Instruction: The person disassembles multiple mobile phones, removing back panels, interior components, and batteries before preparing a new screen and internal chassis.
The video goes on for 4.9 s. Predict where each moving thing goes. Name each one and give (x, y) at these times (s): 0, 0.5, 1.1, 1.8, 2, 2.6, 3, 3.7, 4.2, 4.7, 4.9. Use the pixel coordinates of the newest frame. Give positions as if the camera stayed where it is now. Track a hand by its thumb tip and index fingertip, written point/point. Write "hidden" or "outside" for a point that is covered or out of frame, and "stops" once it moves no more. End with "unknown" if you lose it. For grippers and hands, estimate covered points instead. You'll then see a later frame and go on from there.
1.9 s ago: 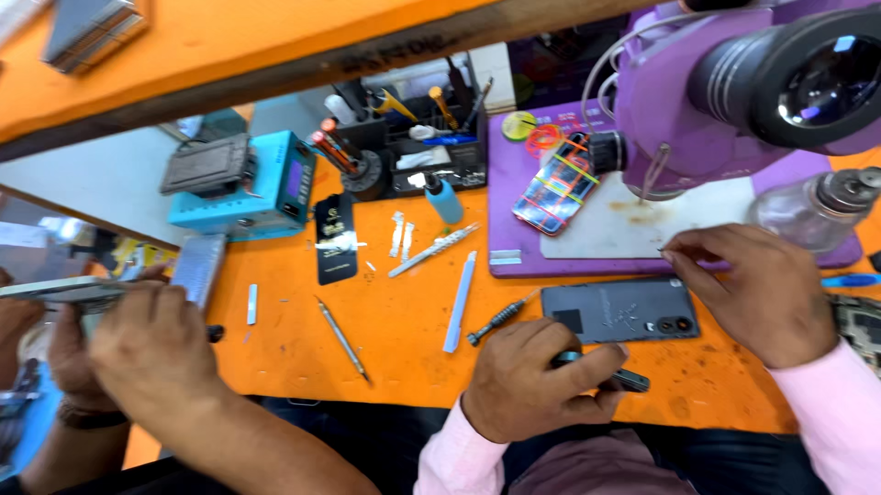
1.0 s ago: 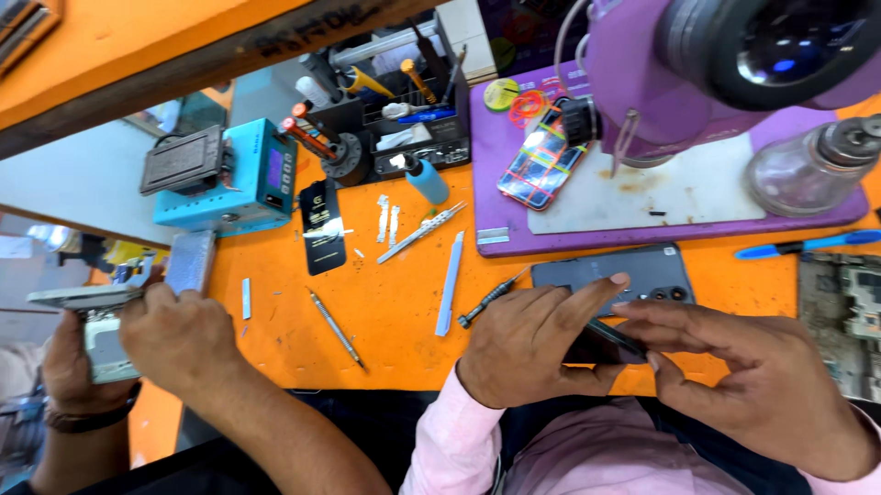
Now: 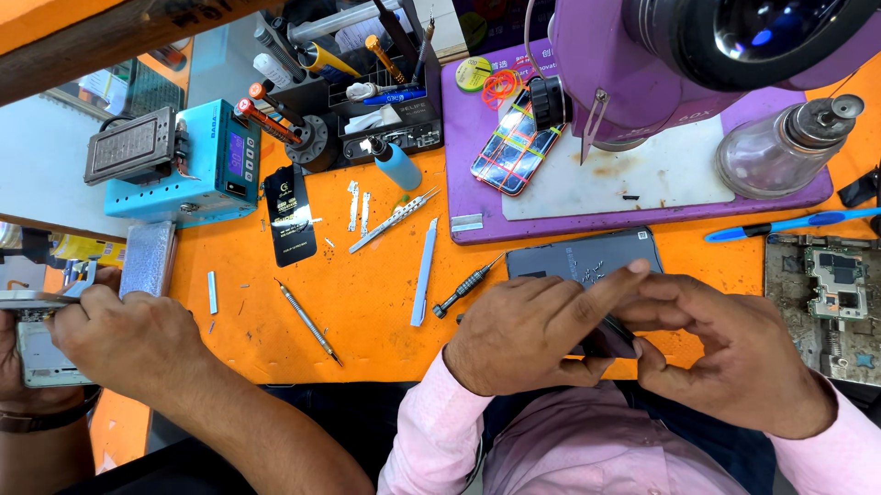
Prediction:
opened phone body with white battery: (599, 336) (583, 329) (577, 332) (583, 334) (580, 335) (560, 328) (582, 333) (526, 317) (524, 316) (529, 319) (527, 308)
teal phone outer frame: (608, 327) (583, 318) (579, 328) (586, 330) (585, 331) (583, 331) (582, 330) (522, 327) (522, 323) (527, 326) (524, 310)
left hand: (612, 364)/(625, 267) (594, 347)/(542, 299) (595, 341)/(565, 309) (592, 336)/(568, 307) (593, 337)/(569, 308) (571, 327)/(563, 316) (582, 341)/(555, 299) (553, 357)/(461, 268) (551, 368)/(457, 263) (549, 349)/(470, 264) (541, 313)/(470, 256)
right hand: (640, 354)/(627, 286) (651, 330)/(640, 300) (658, 343)/(655, 318) (663, 356)/(649, 328) (672, 355)/(651, 328) (580, 351)/(590, 309) (623, 368)/(606, 322) (573, 371)/(584, 307) (623, 353)/(624, 312) (614, 353)/(612, 323) (603, 345)/(600, 316)

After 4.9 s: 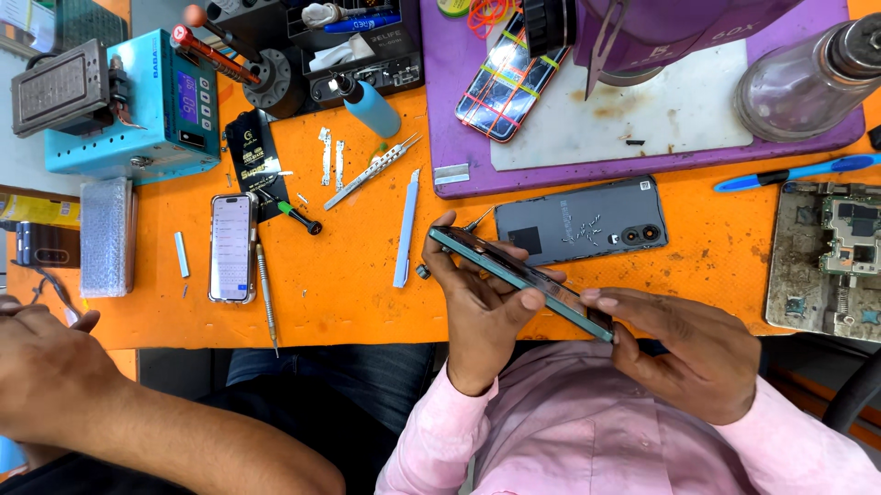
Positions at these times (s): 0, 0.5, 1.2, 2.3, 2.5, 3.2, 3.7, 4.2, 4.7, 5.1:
opened phone body with white battery: (523, 282) (525, 279) (538, 276) (545, 281) (547, 282) (545, 273) (547, 272) (550, 273) (550, 272) (567, 267)
teal phone outer frame: (520, 285) (523, 280) (539, 279) (545, 281) (548, 280) (547, 268) (553, 248) (556, 246) (553, 249) (579, 252)
left hand: (540, 290)/(457, 219) (537, 286)/(465, 219) (563, 288)/(475, 217) (575, 304)/(476, 213) (583, 321)/(472, 215) (581, 315)/(469, 206) (602, 315)/(510, 220) (601, 318)/(520, 223) (601, 319)/(521, 226) (548, 314)/(526, 222)
right hand: (609, 322)/(609, 293) (608, 317)/(600, 292) (623, 326)/(614, 299) (626, 342)/(612, 294) (627, 340)/(607, 286) (621, 334)/(613, 268) (584, 293)/(588, 216) (581, 301)/(596, 226) (578, 288)/(598, 214) (607, 303)/(640, 222)

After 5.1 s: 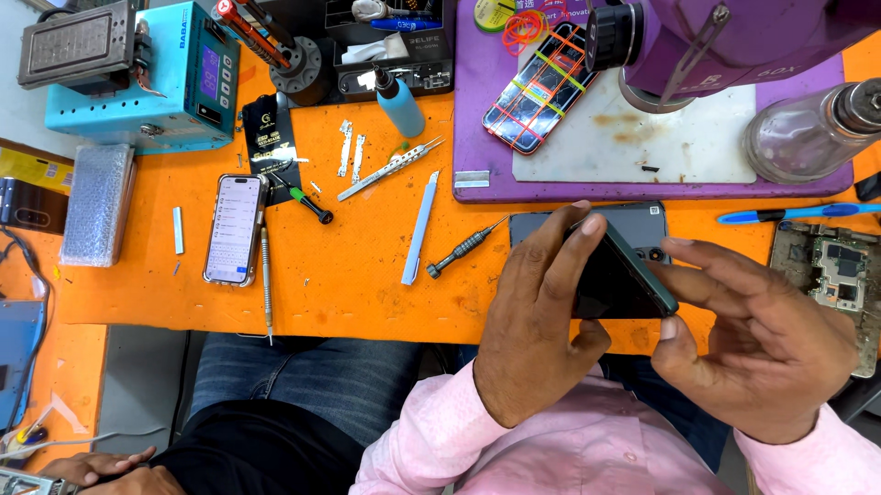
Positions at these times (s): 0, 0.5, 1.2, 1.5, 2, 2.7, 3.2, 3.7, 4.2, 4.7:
opened phone body with white battery: (614, 275) (622, 289) (626, 309) (618, 310) (614, 307) (607, 300) (604, 300) (608, 303) (603, 301) (605, 310)
teal phone outer frame: (628, 261) (648, 269) (631, 290) (613, 290) (616, 294) (608, 288) (604, 290) stops
left hand: (582, 321)/(586, 226) (589, 317)/(595, 224) (601, 305)/(632, 256) (602, 305)/(642, 280) (595, 302)/(621, 269) (602, 304)/(624, 277) (601, 300)/(618, 286) (590, 302)/(607, 286) (601, 319)/(594, 312) (601, 310)/(605, 291)
right hand: (653, 313)/(692, 237) (686, 300)/(702, 253) (707, 343)/(707, 262) (696, 344)/(698, 279) (694, 330)/(697, 298) (693, 335)/(684, 300) (685, 342)/(670, 296) (662, 335)/(631, 276) (640, 326)/(627, 263) (627, 324)/(604, 256)

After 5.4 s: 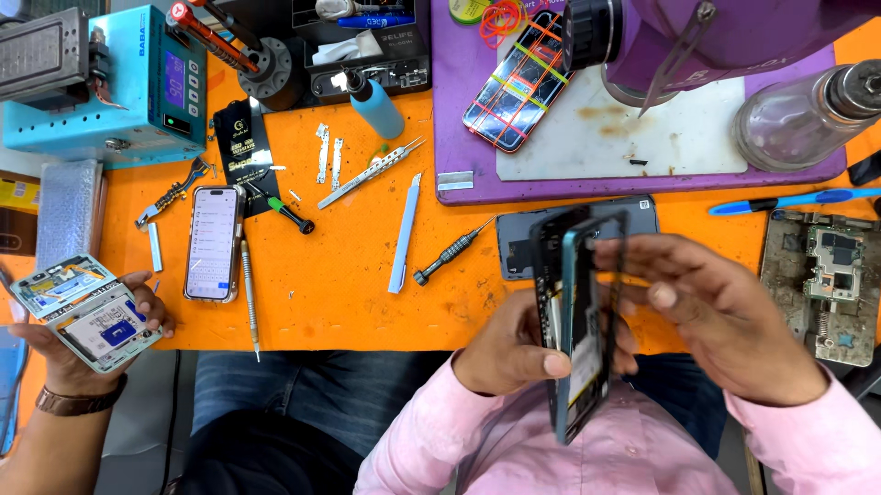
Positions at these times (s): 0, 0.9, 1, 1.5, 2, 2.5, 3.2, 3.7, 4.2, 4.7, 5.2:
opened phone body with white battery: (575, 323) (619, 278) (616, 288) (613, 302) (622, 304) (624, 312) stops
teal phone outer frame: (592, 313) (630, 279) (621, 291) (611, 303) (615, 303) (617, 312) (633, 293) (628, 272) (625, 258) stops
black motherboard cover: hidden (667, 258) (668, 273) (657, 300) (659, 302) (663, 314) (667, 326) (663, 308) (666, 307) (669, 315) (662, 313)
left hand: (560, 365)/(614, 313) (556, 309)/(556, 257) (550, 305)/(555, 258) (544, 310)/(553, 262) (546, 316)/(560, 265) (553, 374)/(572, 277) (535, 310)/(537, 245) (537, 285)/(526, 227) (538, 276)/(529, 225) stops
right hand: (651, 290)/(618, 253) (669, 307)/(636, 306) (671, 332)/(632, 324) (677, 397)/(638, 358) (668, 370)/(719, 260) (668, 372)/(709, 258) (656, 350)/(711, 335) (650, 324)/(670, 315) (665, 325)/(685, 318) (646, 330)/(698, 291) (640, 323)/(691, 301)

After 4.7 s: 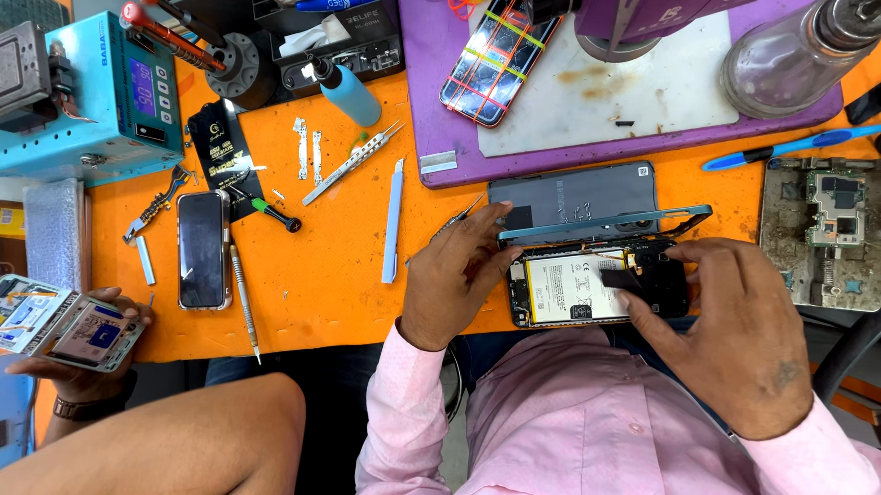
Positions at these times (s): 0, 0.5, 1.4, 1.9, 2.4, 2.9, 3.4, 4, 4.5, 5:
black motherboard cover: (652, 279) (645, 278) (710, 275) (775, 220) (621, 126) (571, 117) stops
left hand: (517, 254)/(502, 202) (517, 254)/(503, 203) (515, 256)/(498, 202) (515, 258)/(505, 209) (516, 253)/(506, 206) (518, 251)/(503, 196) (519, 247)/(501, 191) (520, 248)/(501, 192) (517, 249)/(501, 191) (505, 245)/(487, 192)
right hand: (631, 297)/(680, 252) (625, 291)/(674, 262) (716, 280)/(747, 239) (790, 231)/(811, 196) (642, 121)/(634, 87) (706, 123)/(717, 92) (639, 274)/(653, 254) (634, 269)/(645, 255) (636, 265)/(650, 253) (686, 265)/(717, 237)

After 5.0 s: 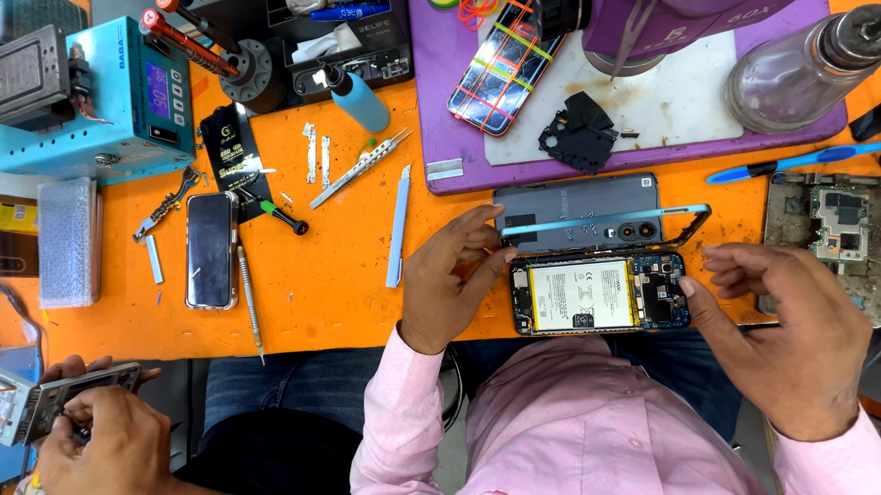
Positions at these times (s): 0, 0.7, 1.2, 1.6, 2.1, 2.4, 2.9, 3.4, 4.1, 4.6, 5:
opened phone body with white battery: (599, 294) (599, 294) (599, 294) (599, 294) (599, 294) (599, 294) (607, 299) (625, 299) (596, 254) (595, 261) (598, 265)
teal phone outer frame: (604, 230) (595, 209) (547, 163) (578, 136) (584, 140) stops
left hand: (511, 256)/(495, 204) (496, 219)/(486, 181) (461, 194)/(444, 157) (496, 176)/(466, 128) (512, 266)/(497, 192) (520, 258)/(508, 195) (580, 328)/(574, 254) (596, 322)/(584, 266) (582, 286)/(548, 269) (583, 293)/(555, 268) (584, 296)/(554, 273)
right hand: (690, 281)/(721, 254) (652, 307)/(688, 261) (651, 312)/(685, 257) (635, 310)/(671, 239) (639, 301)/(678, 231) (641, 312)/(686, 226) (663, 344)/(692, 252) (678, 336)/(701, 247) (638, 252)/(654, 232) (640, 258)/(649, 239) (649, 271)/(658, 252)

